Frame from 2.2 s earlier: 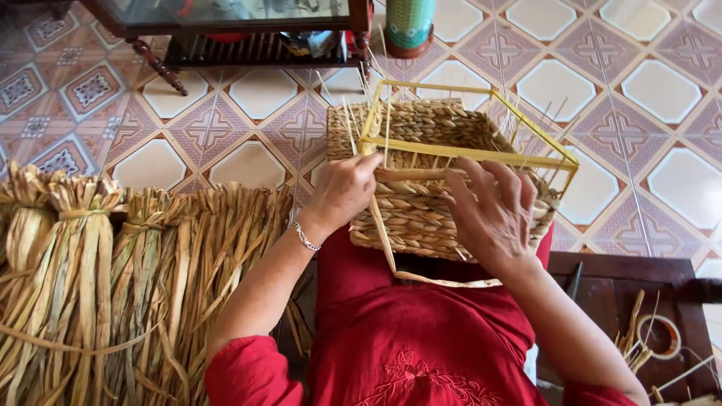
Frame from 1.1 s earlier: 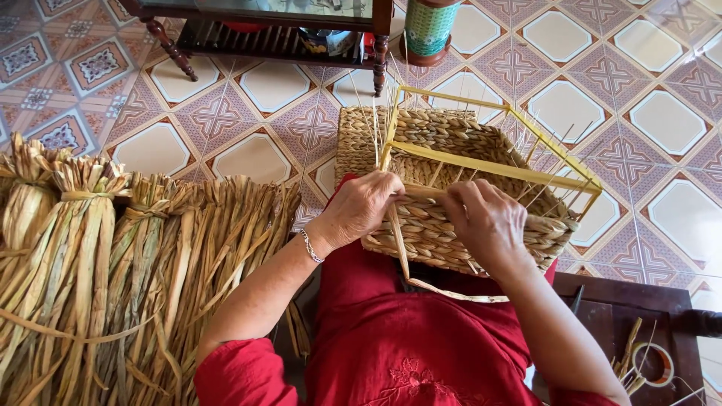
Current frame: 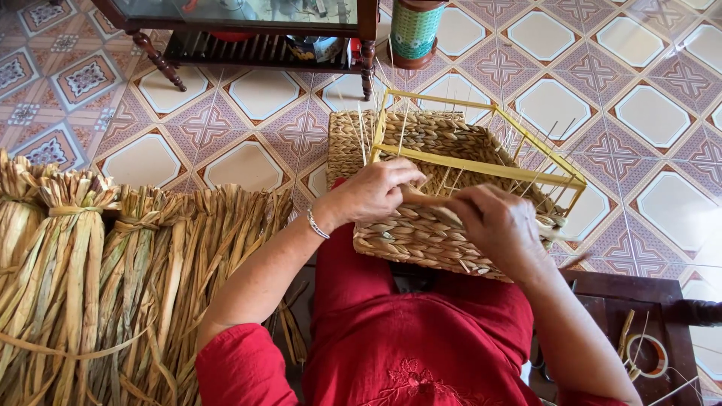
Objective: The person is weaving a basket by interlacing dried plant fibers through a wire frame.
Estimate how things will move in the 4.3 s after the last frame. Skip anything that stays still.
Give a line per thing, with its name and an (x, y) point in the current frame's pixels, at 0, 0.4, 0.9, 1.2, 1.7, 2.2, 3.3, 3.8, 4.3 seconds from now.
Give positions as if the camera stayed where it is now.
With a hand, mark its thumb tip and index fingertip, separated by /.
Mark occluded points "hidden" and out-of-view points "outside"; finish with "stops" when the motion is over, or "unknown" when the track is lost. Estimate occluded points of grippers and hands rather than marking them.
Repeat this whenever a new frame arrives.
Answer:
woven basket with yellow wire frame: (460, 189) (463, 189) (465, 184) (467, 185) (464, 187) (464, 188) (455, 187) (450, 183) (448, 180)
short dried fiber strand: (434, 203) (449, 238) (449, 243) (462, 242) (450, 207) (469, 238) (448, 223) stops
left hand: (400, 189)/(423, 182) (423, 202)/(429, 178) (418, 189)/(407, 194) (423, 180)/(431, 170) (414, 207)/(441, 189) (438, 206)/(439, 195) (266, 228)/(257, 224) (245, 240)/(241, 239) (292, 253)/(281, 253)
right hand: (446, 209)/(453, 205) (457, 187)/(463, 191) (442, 202)/(459, 198) (466, 214)/(462, 207) (475, 217)/(483, 209) (478, 197)/(489, 195) (462, 207)/(487, 223) (477, 210)/(494, 225) (482, 206)/(497, 217)

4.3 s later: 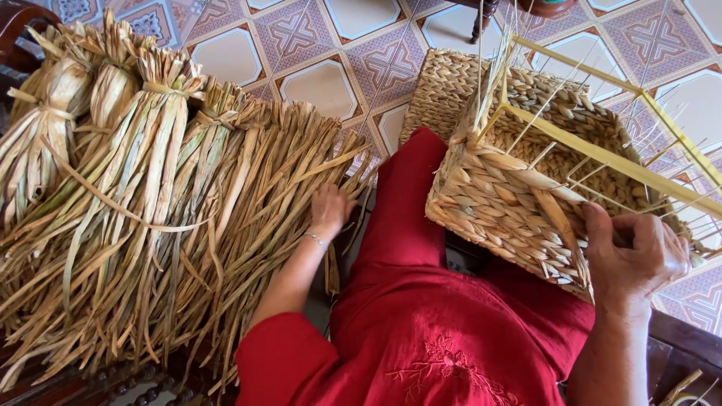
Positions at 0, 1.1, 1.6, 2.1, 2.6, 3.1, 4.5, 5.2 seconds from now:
woven basket with yellow wire frame: (564, 180) (588, 194) (596, 211) (607, 216) (603, 214) (609, 222) (603, 214) (609, 207)
dried fiber strand with curled tip: (350, 180) (511, 310) outside (690, 336) (709, 377) outside (634, 287) (629, 235)
short dried fiber strand: (558, 222) (558, 222) (593, 287) (566, 242) (568, 246) (606, 259) (595, 286) hidden
left hand: (351, 201)/(341, 198) (480, 283)/(486, 253) (550, 218)/(563, 211) (545, 241)/(544, 238) (563, 199)/(607, 187) (559, 235)/(609, 221) (581, 226)/(609, 217) (564, 240)/(587, 239)
right hand: (595, 222)/(611, 240) (656, 271)/(617, 259) outside (567, 235)/(590, 245) (564, 271)/(589, 257) (632, 283)/(661, 279) (571, 342)/(592, 339) (596, 288)/(624, 280)

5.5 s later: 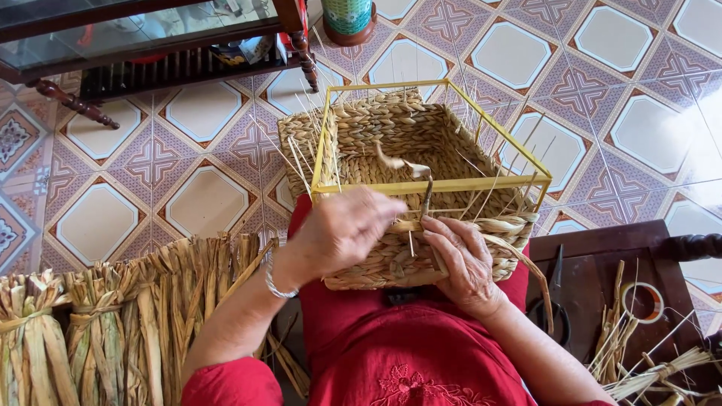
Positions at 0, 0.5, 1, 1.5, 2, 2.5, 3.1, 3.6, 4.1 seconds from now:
dried fiber strand with curled tip: (426, 194) (410, 191) (399, 189) (397, 163) (479, 156) (520, 167) (541, 170) (442, 201) (543, 222)
left hand: (392, 215)/(402, 205) (393, 186)/(405, 185) (379, 168)/(370, 161) (370, 112)/(355, 114) (452, 220)/(428, 206) (459, 229)/(468, 231) (418, 121)/(426, 113) (402, 240)/(415, 219) (422, 215)/(419, 203)
right hand: (427, 252)/(429, 230) (423, 246)/(426, 231) (426, 244)/(438, 229) (421, 245)/(414, 225) (426, 250)/(425, 239) (512, 232)/(511, 215) (496, 266)/(491, 253) (441, 178)/(436, 170) (496, 264)/(503, 263)

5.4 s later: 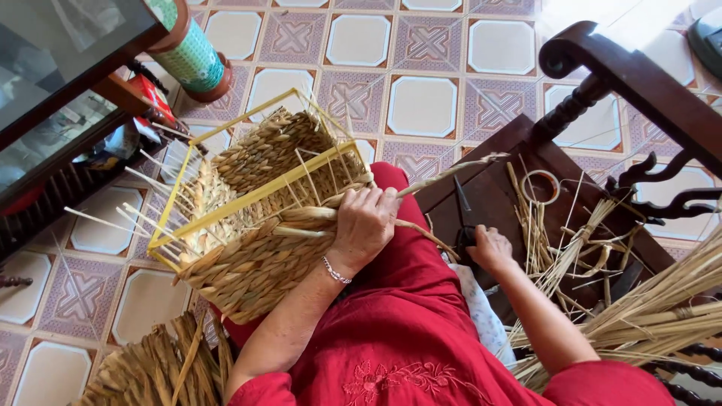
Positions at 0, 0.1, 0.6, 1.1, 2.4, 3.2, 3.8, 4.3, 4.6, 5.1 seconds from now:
woven basket with yellow wire frame: (269, 209) (263, 208) (262, 214) (267, 218) (250, 226) (246, 225) (253, 221) (256, 219) (251, 220) (261, 208)
black scissors: (465, 223) (463, 222) (486, 205) (476, 198) (418, 280) stops
dried fiber strand with curled tip: (429, 180) (423, 177) (407, 173) (408, 191) (370, 233) (299, 234) (292, 227) (310, 219) (303, 212) (313, 199)
left hand: (399, 201)/(392, 198) (397, 201)/(390, 196) (393, 196)/(384, 196) (400, 208)/(391, 199) (275, 227)/(276, 217) (305, 246)/(288, 230) (283, 219)/(271, 225) (287, 209)/(276, 204) (267, 216)/(257, 210) (193, 360)/(182, 362)
right hand: (468, 251)/(479, 237) (467, 248)/(476, 232) (505, 220)/(468, 201) (474, 208)/(463, 197) (311, 246)/(285, 239) (286, 229)/(293, 223) (296, 222)/(311, 219) (319, 222)/(322, 216) (325, 206)/(346, 191) (333, 192)/(345, 179)

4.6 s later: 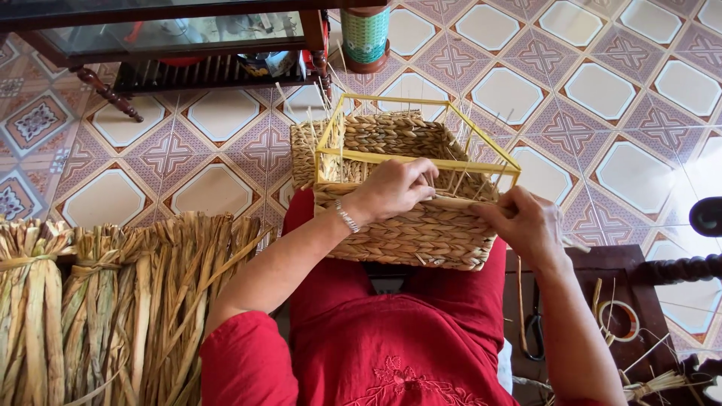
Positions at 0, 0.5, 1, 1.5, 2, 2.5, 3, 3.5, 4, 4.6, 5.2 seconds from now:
woven basket with yellow wire frame: (408, 183) (411, 179) (409, 179) (413, 177) (408, 173) (419, 181) (425, 182) (418, 179) (420, 179) (425, 182) (427, 181)
dried fiber strand with curled tip: (457, 203) (459, 198) (457, 197) (464, 199) (508, 217) (525, 232) (577, 263) (583, 258) (589, 253) (509, 210) (502, 204)
long dried fiber strand: hidden (254, 247) (233, 239) (264, 260) (396, 243) (561, 294) (601, 302) (573, 260) (602, 287) (497, 225) (517, 268)
left hand: (430, 188)/(425, 178) (251, 260)/(241, 256) (231, 263)/(227, 258) (251, 280)/(245, 268) (374, 273)/(378, 269) (431, 204)/(429, 184) (439, 219)/(436, 216) (438, 208)/(435, 208) (448, 186)/(459, 169) (455, 206)/(468, 198) (461, 214)/(463, 208)
right hand: (476, 210)/(501, 209) (484, 204)/(499, 200) (486, 205)/(498, 200) (488, 210)/(501, 200) (432, 244)/(428, 224) (668, 216)/(660, 207) (485, 213)/(489, 208) (449, 210)/(459, 204) (492, 229)/(499, 220) (512, 216)/(529, 210) (492, 207)/(513, 198)

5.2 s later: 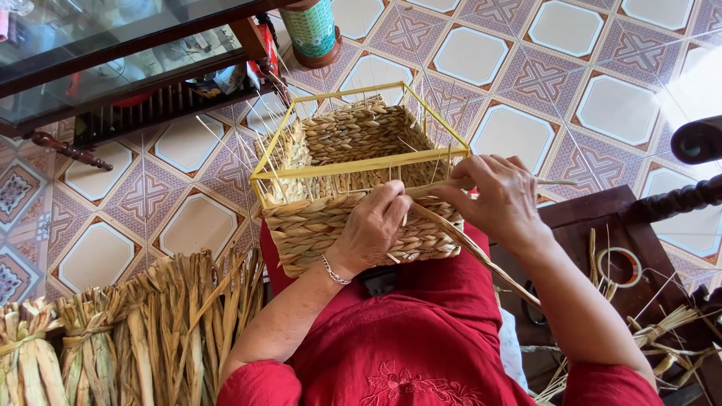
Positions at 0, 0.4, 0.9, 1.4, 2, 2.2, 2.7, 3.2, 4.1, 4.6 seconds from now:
dried fiber strand with curled tip: (446, 186) (429, 198) (487, 207) (484, 253) (485, 261) (486, 262) hidden hidden hidden hidden
long dried fiber strand: (474, 248) (473, 258) (606, 291) (502, 242) (558, 223) (562, 236) (479, 203) (512, 230) (480, 212) (558, 157)
left hand: (408, 206)/(406, 200) (411, 185)/(411, 167) (412, 188)/(424, 173) (436, 204)/(429, 189) (429, 187)/(423, 188) (433, 178)/(436, 159) (433, 192)/(444, 169) (458, 196)/(452, 173) (451, 174)/(457, 153) (459, 197)/(464, 172)
right hand: (437, 191)/(457, 177) (440, 202)/(459, 201) (459, 236)/(468, 222) (465, 180)/(470, 172) (447, 194)/(465, 189) (459, 199)/(471, 193) (483, 220)/(486, 205) (484, 177)/(486, 169) (472, 221)/(485, 192) (505, 179)/(508, 177)

